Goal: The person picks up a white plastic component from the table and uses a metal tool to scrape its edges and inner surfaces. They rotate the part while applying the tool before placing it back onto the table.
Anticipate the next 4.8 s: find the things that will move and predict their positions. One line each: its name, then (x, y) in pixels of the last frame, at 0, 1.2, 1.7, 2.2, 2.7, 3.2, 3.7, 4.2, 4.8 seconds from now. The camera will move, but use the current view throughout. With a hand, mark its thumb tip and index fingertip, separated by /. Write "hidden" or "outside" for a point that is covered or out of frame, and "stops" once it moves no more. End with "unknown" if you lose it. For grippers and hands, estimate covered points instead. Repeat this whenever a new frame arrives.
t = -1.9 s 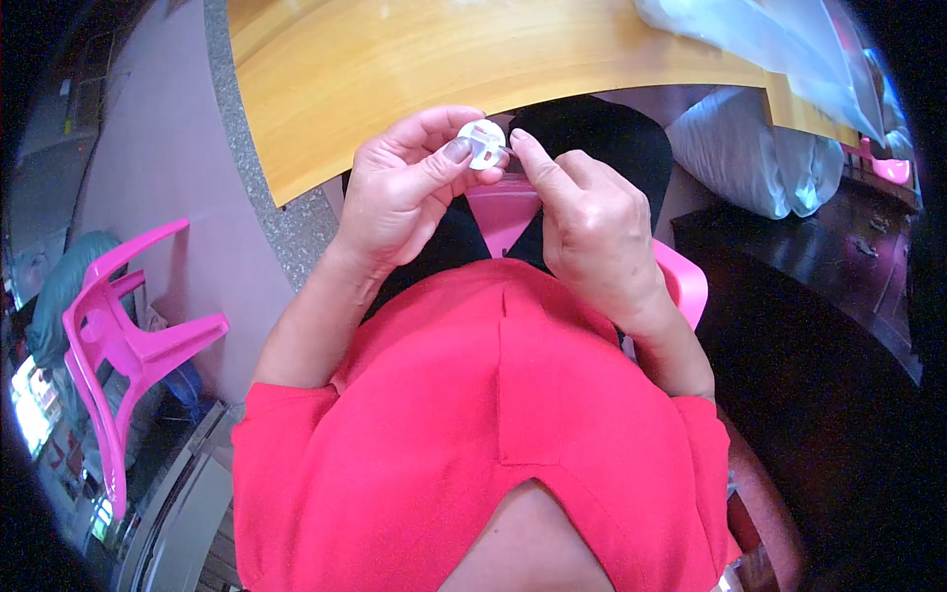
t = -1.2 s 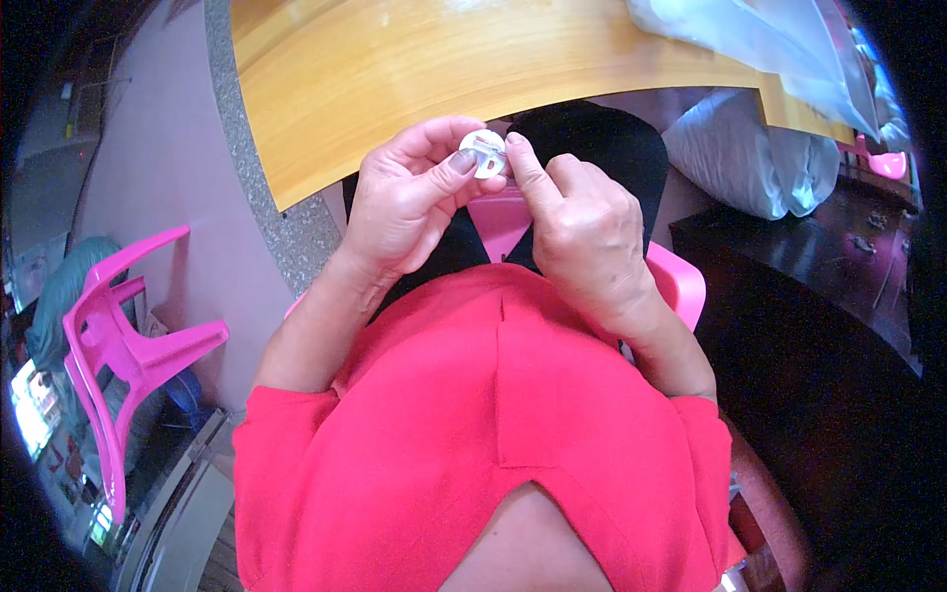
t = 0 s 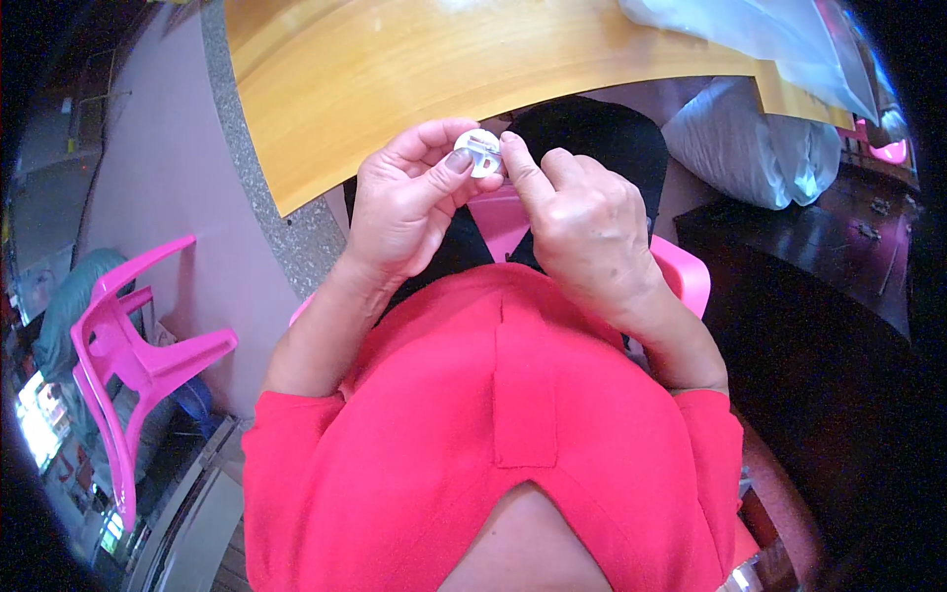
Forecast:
round white plastic component: (478, 152) (479, 164) (476, 171) (470, 155) (466, 155) (474, 170) (487, 190) (477, 175) (480, 191)
thin metal scraping tool: (500, 157) (518, 166) (499, 174) (483, 172) (480, 173) (484, 192) (483, 196) (481, 201) (474, 214)
left hand: (462, 154)/(475, 127) (477, 172)/(490, 136) (471, 179)/(483, 144) (454, 174)/(462, 134) (449, 176)/(457, 136) (461, 179)/(467, 150) (482, 197)/(486, 182) (439, 174)/(473, 161) (456, 180)/(480, 180)
right hand: (528, 194)/(521, 148) (564, 211)/(545, 168) (536, 214)/(522, 174) (506, 207)/(498, 184) (506, 212)/(494, 185) (512, 216)/(511, 188) (515, 249)/(520, 232) (534, 237)/(512, 200) (515, 246)/(519, 225)

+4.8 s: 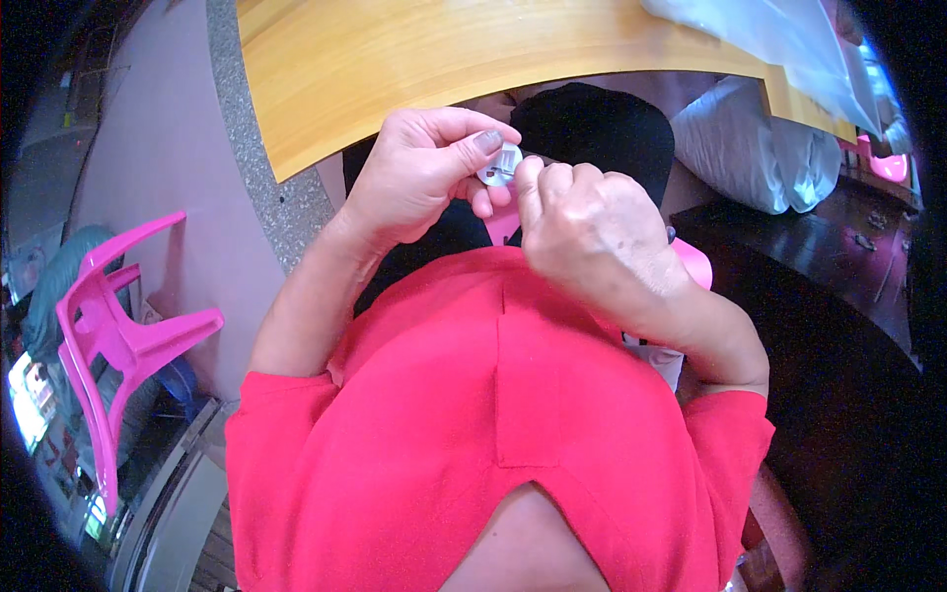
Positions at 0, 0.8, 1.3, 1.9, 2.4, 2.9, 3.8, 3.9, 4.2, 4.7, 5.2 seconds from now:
round white plastic component: (500, 163) (489, 146) (486, 132) outside outside (534, 88) (503, 129) (501, 130) (495, 132) (502, 123) (503, 120)
thin metal scraping tool: (509, 175) (533, 156) (529, 154) (546, 148) (545, 151) (565, 63) (528, 146) (526, 147) (517, 145) (522, 138) (524, 128)
left hand: (497, 136)/(517, 140) (454, 115)/(494, 118) (462, 104)/(489, 93) unknown
right hand: (549, 209)/(554, 188) (588, 200)/(565, 157) (578, 188)/(557, 155) (582, 181)/(573, 160) (576, 188)/(573, 169) (560, 104)/(553, 73) (549, 184)/(532, 126) (548, 185)/(531, 127) (547, 185)/(522, 128) (546, 178)/(532, 128) (553, 164)/(535, 138)

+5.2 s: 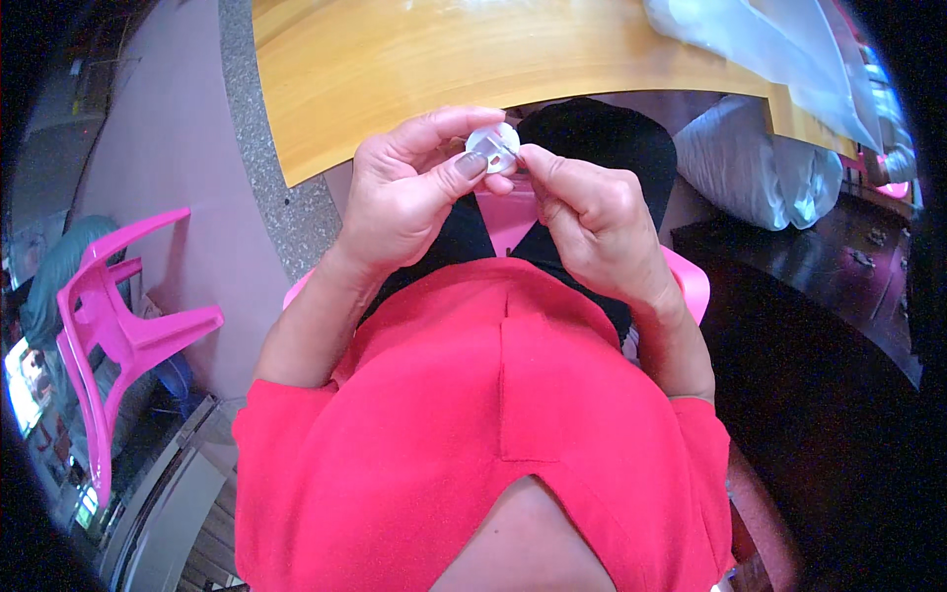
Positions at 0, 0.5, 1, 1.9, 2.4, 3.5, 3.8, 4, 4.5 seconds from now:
round white plastic component: (493, 148) (493, 137) (497, 145) (509, 141) (517, 147) (502, 145) (501, 144) (503, 144) (506, 160)
thin metal scraping tool: (513, 155) (527, 141) (518, 150) (527, 150) (533, 152) (518, 159) (515, 160) (516, 161) (520, 166)
left hand: (483, 159)/(500, 116) (473, 139)/(493, 105) (480, 147)/(498, 111) (491, 140)/(514, 114) (500, 148)/(519, 120) (496, 153)/(506, 117) (494, 156)/(502, 119) (496, 157)/(503, 120) (505, 157)/(508, 137)
right hand: (541, 191)/(522, 166) (565, 184)/(539, 139) (558, 194)/(534, 146) (568, 201)/(557, 161) (563, 196)/(563, 147) (544, 194)/(517, 166) (531, 197)/(518, 172) (527, 203)/(525, 179) (528, 196)/(543, 175)

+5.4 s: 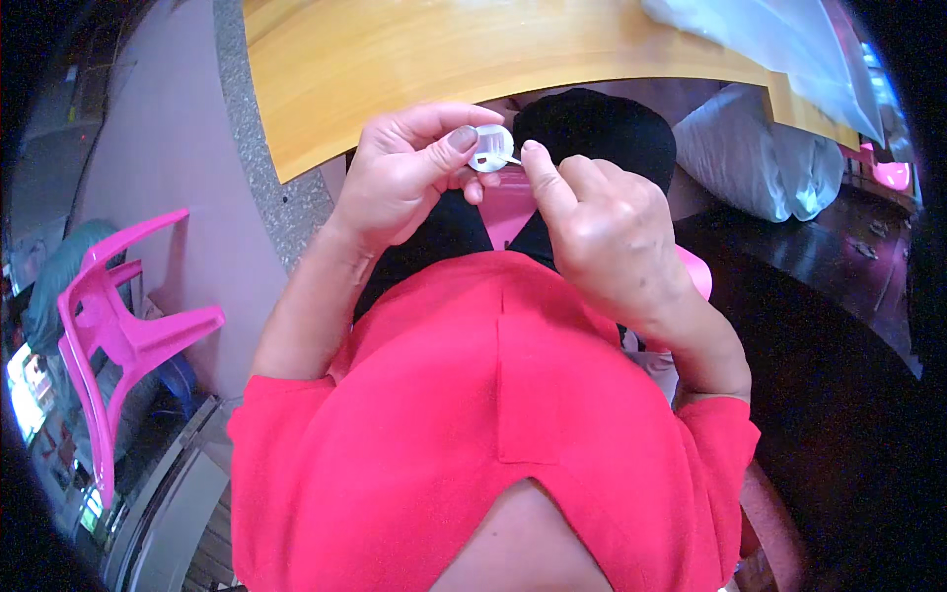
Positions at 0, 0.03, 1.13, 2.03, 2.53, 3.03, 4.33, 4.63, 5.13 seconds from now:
round white plastic component: (491, 148) (493, 149) (490, 165) (514, 185) (523, 190) (485, 153) (448, 88) outside hidden
thin metal scraping tool: (515, 161) (512, 160) (496, 174) (520, 190) (531, 196) (528, 161) (530, 151) (521, 165) (518, 162)
left hand: (470, 134)/(498, 122) (472, 135)/(500, 123) (484, 156)/(499, 146) (515, 170)/(524, 164) (520, 175)/(529, 168) (456, 127)/(493, 123) (408, 81)/(435, 63) outside outside
right hand: (564, 201)/(538, 148) (561, 202)/(537, 148) (524, 208)/(531, 170) (550, 223)/(562, 214) (562, 231)/(563, 210) (587, 197)/(549, 144) (571, 182)/(555, 158) (553, 199)/(549, 177) (553, 192)/(546, 177)

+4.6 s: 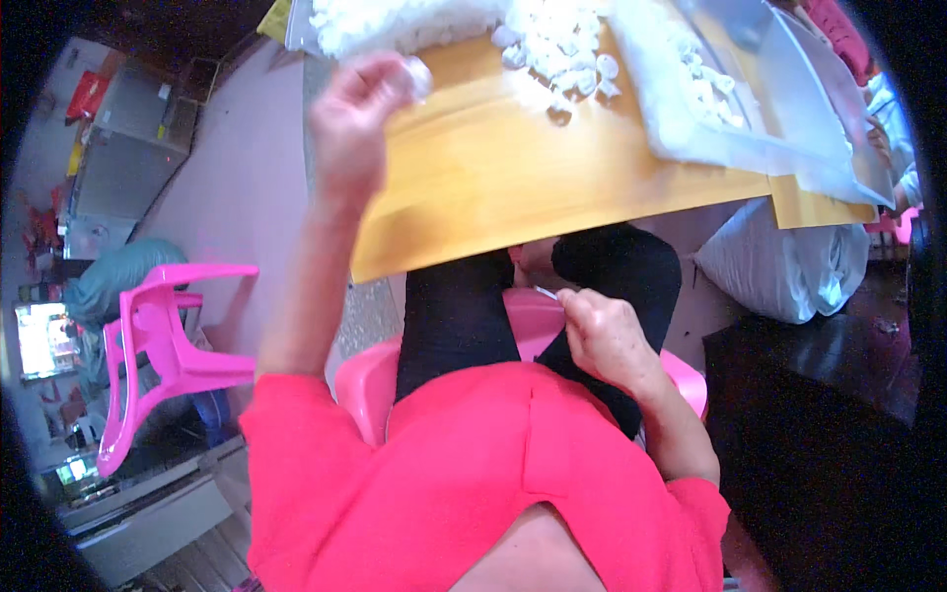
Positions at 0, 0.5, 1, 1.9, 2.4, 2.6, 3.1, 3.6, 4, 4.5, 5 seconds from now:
round white plastic component: (561, 104) (561, 104) (543, 138) (526, 257) (551, 261) (549, 270) (528, 261) (525, 269) (525, 269) (519, 262) (530, 260)
thin metal scraping tool: (549, 295) (548, 291) (562, 264) (556, 237) (574, 230) (563, 238) (550, 272) (543, 280) (541, 277) (535, 262) (548, 264)
left hand: (401, 75)/(401, 60) (542, 86)/(530, 66) (541, 148)/(539, 135) (528, 281)/(526, 234) (532, 263)/(539, 237) (539, 260)/(549, 246) (520, 269)/(532, 237) (514, 275)/(531, 244) (514, 278)/(528, 245) (511, 273)/(521, 238) (518, 267)/(530, 236)
right hand: (570, 321)/(569, 304) (573, 315)/(569, 303) (587, 293)/(572, 271) (543, 269)/(541, 235) (568, 257)/(556, 241) (568, 262)/(559, 245) (575, 299)/(558, 263) (556, 305)/(549, 265) (555, 305)/(545, 264) (564, 294)/(537, 255) (582, 303)/(556, 255)

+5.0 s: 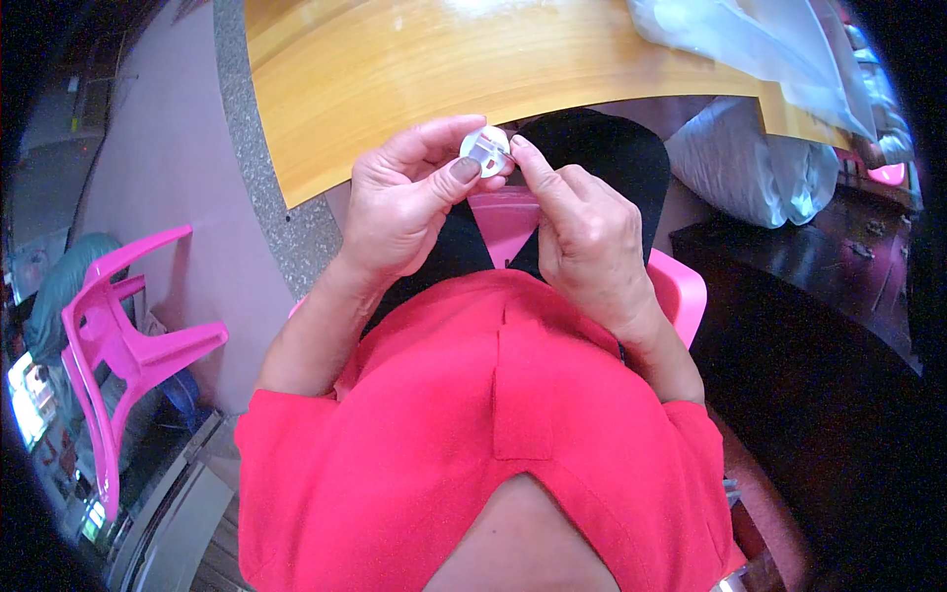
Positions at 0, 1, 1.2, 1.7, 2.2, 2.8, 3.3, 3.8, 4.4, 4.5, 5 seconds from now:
round white plastic component: (484, 151) (516, 152) (521, 156) (520, 169) (515, 163) (519, 173) (499, 168) (498, 168) (495, 168) (495, 168) (499, 190)
thin metal scraping tool: (509, 155) (533, 155) (539, 158) (531, 169) (540, 171) (531, 177) (519, 178) (514, 176) (510, 180) (509, 180) (510, 203)
left hand: (469, 161)/(481, 120) (506, 162)/(518, 123) (509, 164)/(521, 127) (511, 181)/(519, 144) (501, 170)/(512, 140) (509, 181)/(516, 139) (496, 181)/(500, 136) (501, 191)/(502, 140) (493, 185)/(496, 136) (493, 184)/(496, 136) (501, 193)/(503, 159)
right hand: (557, 204)/(520, 142) (588, 202)/(558, 148) (586, 205)/(560, 149) (574, 215)/(558, 174) (575, 217)/(571, 179) (562, 219)/(559, 199) (548, 215)/(523, 174) (536, 214)/(526, 170) (540, 229)/(527, 169) (541, 230)/(527, 170) (546, 230)/(543, 188)

